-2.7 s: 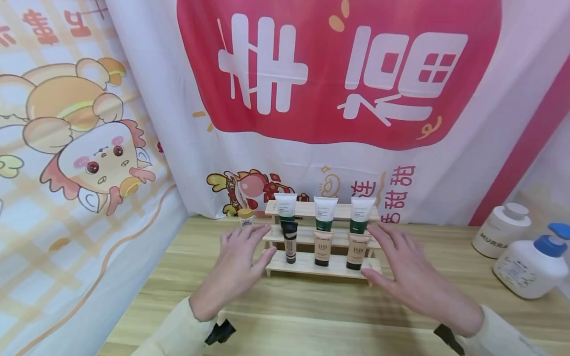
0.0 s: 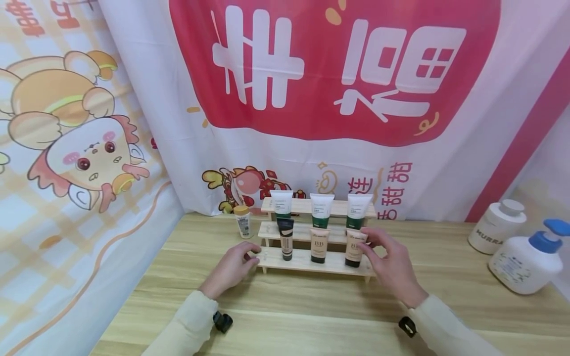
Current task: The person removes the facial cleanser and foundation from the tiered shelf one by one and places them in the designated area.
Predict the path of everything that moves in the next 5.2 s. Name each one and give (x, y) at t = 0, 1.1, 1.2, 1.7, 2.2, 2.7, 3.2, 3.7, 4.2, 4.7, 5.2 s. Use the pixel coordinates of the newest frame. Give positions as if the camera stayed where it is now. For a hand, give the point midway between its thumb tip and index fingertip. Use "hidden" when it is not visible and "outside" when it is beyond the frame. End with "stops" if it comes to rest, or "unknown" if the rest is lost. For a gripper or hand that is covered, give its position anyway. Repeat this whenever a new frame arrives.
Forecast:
beige BB cream tube with black cap: (354, 248) (394, 245) (394, 246) (389, 247) stops
right hand: (355, 238) (390, 225) (390, 226) (386, 228) (382, 231) (382, 233) (385, 233) (388, 213) (353, 231) (322, 239) (318, 238)

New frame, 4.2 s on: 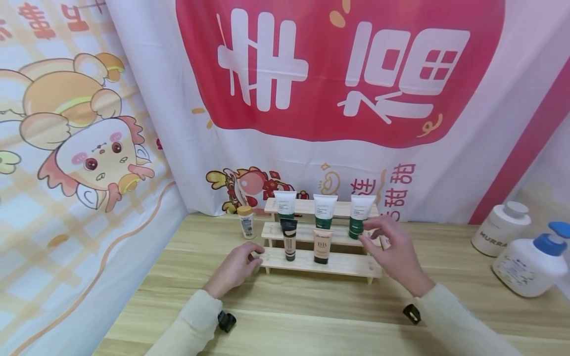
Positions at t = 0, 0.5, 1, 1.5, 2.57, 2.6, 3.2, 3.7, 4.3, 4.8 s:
beige BB cream tube with black cap: (322, 246) (322, 246) (322, 246) (324, 246) (402, 235) (403, 235) (410, 242) (410, 247) stops
right hand: (356, 232) (325, 240) (321, 238) (323, 235) (402, 219) (403, 218) (407, 224) (404, 230) (403, 236) (405, 231)

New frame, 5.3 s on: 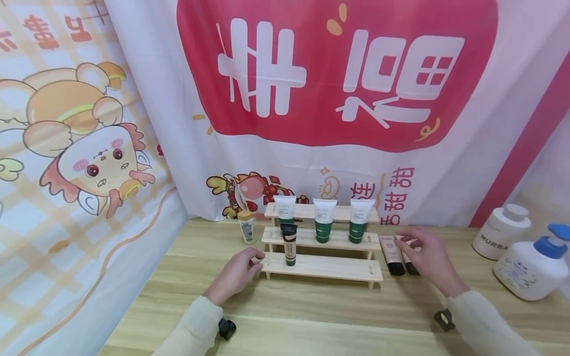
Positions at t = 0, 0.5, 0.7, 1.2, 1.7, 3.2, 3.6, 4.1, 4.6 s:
black and beige foundation tube: (289, 244) (289, 244) (289, 244) (289, 244) (289, 245) (378, 238) (433, 234) (430, 252) (425, 255)
right hand: (390, 237) (357, 239) (334, 240) (292, 236) (287, 234) (380, 223) (434, 212) (425, 230) (422, 236)

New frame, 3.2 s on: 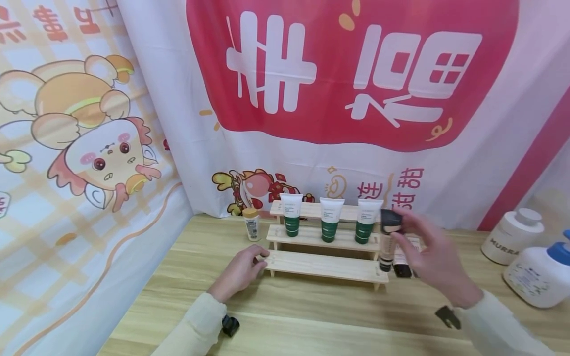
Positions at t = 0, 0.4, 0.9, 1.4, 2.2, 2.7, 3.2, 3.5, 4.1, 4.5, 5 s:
black and beige foundation tube: (388, 240) (445, 238) (439, 255) stops
white and green facial cleanser tube: (366, 221) (366, 221) (366, 221) (366, 221) (366, 221) (366, 221) (366, 221) (366, 221) (366, 220) (369, 226) (405, 260)
right hand: (388, 224) (444, 214) (433, 233) (429, 239) (425, 227) (413, 221) (376, 215) (369, 211) (367, 210) (369, 213) (404, 241)

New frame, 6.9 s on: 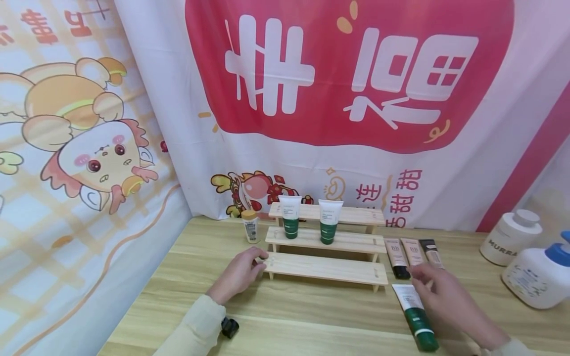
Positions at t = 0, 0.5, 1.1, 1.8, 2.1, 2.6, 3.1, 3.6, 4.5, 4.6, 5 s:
white and green facial cleanser tube: (330, 222) (330, 222) (330, 222) (329, 220) (327, 220) (347, 220) (401, 240) (443, 295) (445, 318) stops
right hand: (402, 275) (364, 232) (332, 215) (329, 211) (327, 210) (348, 209) (399, 220) (430, 267) (430, 293) stops

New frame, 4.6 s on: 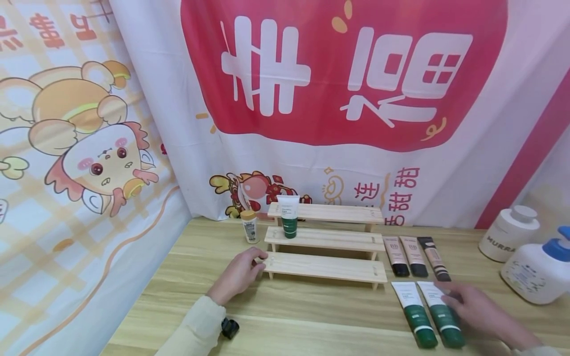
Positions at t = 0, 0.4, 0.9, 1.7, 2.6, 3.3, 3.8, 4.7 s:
white and green facial cleanser tube: (441, 313) (441, 313) (432, 302) stops
white and green facial cleanser tube: (289, 216) (289, 216) (289, 216) (289, 216) (290, 216) (310, 215) (375, 228) (478, 315)
right hand: (430, 290) (427, 290) (406, 265) (316, 222) (289, 206) (308, 200) (373, 212) (464, 288)

